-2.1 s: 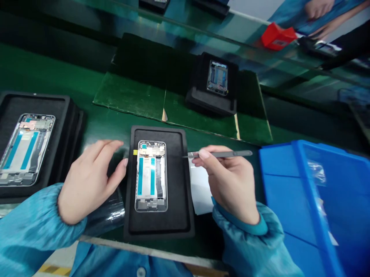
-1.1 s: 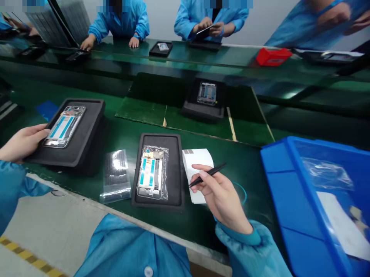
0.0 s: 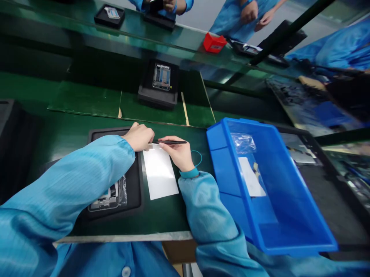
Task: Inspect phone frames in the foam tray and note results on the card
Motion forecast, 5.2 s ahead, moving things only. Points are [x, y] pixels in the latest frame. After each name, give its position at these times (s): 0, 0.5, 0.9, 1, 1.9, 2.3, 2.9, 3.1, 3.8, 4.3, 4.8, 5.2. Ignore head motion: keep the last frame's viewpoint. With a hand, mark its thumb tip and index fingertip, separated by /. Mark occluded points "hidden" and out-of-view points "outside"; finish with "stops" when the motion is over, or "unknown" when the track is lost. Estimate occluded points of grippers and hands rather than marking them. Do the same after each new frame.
black tweezers: [171, 142] [170, 143] [170, 143] [170, 143] [175, 156] [145, 163] [129, 159] [128, 158] [125, 160] stops
small gray adhesive patch: hidden hidden hidden hidden [145, 155] [112, 168] [101, 162] [105, 162] stops
left hand: [146, 147]/[149, 144] [146, 148]/[149, 143] [146, 148]/[149, 143] [146, 148]/[149, 143] [144, 160]/[143, 153] [111, 166]/[111, 169] [85, 160]/[91, 156] [87, 180]/[94, 170] [94, 190]/[99, 177] stops
right hand: [159, 144]/[161, 140] [158, 144]/[160, 141] [158, 144]/[160, 141] [158, 144]/[160, 141] [156, 157]/[161, 152] [128, 167]/[134, 158] [112, 159]/[120, 155] [110, 159]/[118, 156] [108, 161]/[114, 158] stops

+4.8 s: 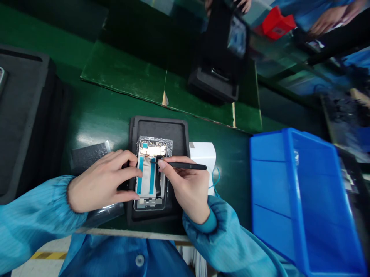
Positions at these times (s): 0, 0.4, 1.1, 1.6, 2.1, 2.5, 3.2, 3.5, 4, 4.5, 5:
black tweezers: [182, 165] [182, 165] [182, 165] [182, 165] [186, 165] [195, 182] [197, 188] [197, 188] [224, 210] [225, 235] [252, 199]
black foam tray with phone frame on plastic film: [157, 169] [157, 169] [157, 169] [157, 169] [157, 169] [157, 169] [157, 169] [157, 169] [157, 169] [151, 153] outside
left hand: [135, 190]/[142, 175] [135, 190]/[141, 175] [136, 190]/[142, 175] [139, 178]/[143, 161] [140, 179]/[146, 160] [141, 177]/[149, 161] [136, 186]/[143, 169] [136, 184]/[144, 170] [125, 185]/[120, 161] [134, 188]/[124, 158] unknown
right hand: [159, 162]/[164, 159] [159, 162]/[163, 159] [159, 161]/[163, 159] [159, 161]/[163, 159] [164, 161]/[168, 159] [174, 177]/[177, 174] [178, 184]/[179, 179] [178, 185]/[179, 180] [200, 202]/[199, 196] [202, 231]/[197, 218] [229, 192]/[231, 184]

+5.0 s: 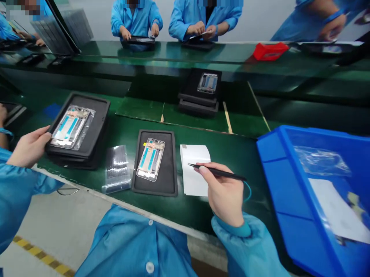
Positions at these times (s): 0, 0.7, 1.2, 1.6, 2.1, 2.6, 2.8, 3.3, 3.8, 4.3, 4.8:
black tweezers: [217, 172] [208, 145] [203, 143] [203, 143] [203, 143] [212, 144] [211, 149] [187, 155] [178, 153] [178, 152] [168, 150]
black foam tray with phone frame on plastic film: [79, 125] [87, 130] stops
small gray adhesive patch: [184, 146] hidden hidden hidden hidden [187, 145] [183, 151] [162, 157] [154, 156] [156, 152] [152, 151]
left hand: [58, 128]/[59, 125] [184, 149]/[183, 146] [183, 152]/[181, 147] [183, 153]/[181, 147] [183, 153]/[181, 147] [184, 153]/[182, 143] [184, 153]/[182, 150] [163, 154]/[161, 157] [155, 153]/[154, 156] [145, 153]/[139, 159] [145, 158]/[140, 164]
right hand: [199, 167]/[204, 164] [196, 145]/[199, 142] [192, 144]/[194, 142] [192, 144]/[193, 142] [192, 144]/[193, 143] [198, 144]/[202, 142] [194, 149]/[198, 147] [172, 157]/[176, 153] [163, 154]/[168, 152] [164, 150]/[168, 149] [155, 149]/[159, 150]

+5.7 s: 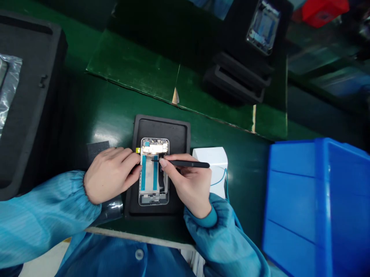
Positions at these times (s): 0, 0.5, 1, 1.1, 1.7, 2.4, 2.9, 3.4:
black tweezers: [184, 163] [183, 163] [183, 163] [183, 163] [186, 162] [188, 162] [186, 163] [215, 174]
left hand: [139, 164]/[136, 165] [139, 164]/[136, 164] [140, 165]/[137, 163] [141, 166]/[140, 161] [143, 169]/[146, 157] [139, 177]/[150, 165] [143, 175]/[149, 160] [125, 180]/[121, 170]
right hand: [161, 159]/[164, 158] [161, 159]/[164, 157] [161, 159]/[163, 157] [161, 159]/[163, 157] [164, 159]/[166, 156] [167, 158]/[169, 155] [167, 159]/[169, 155] [191, 167]/[192, 162]

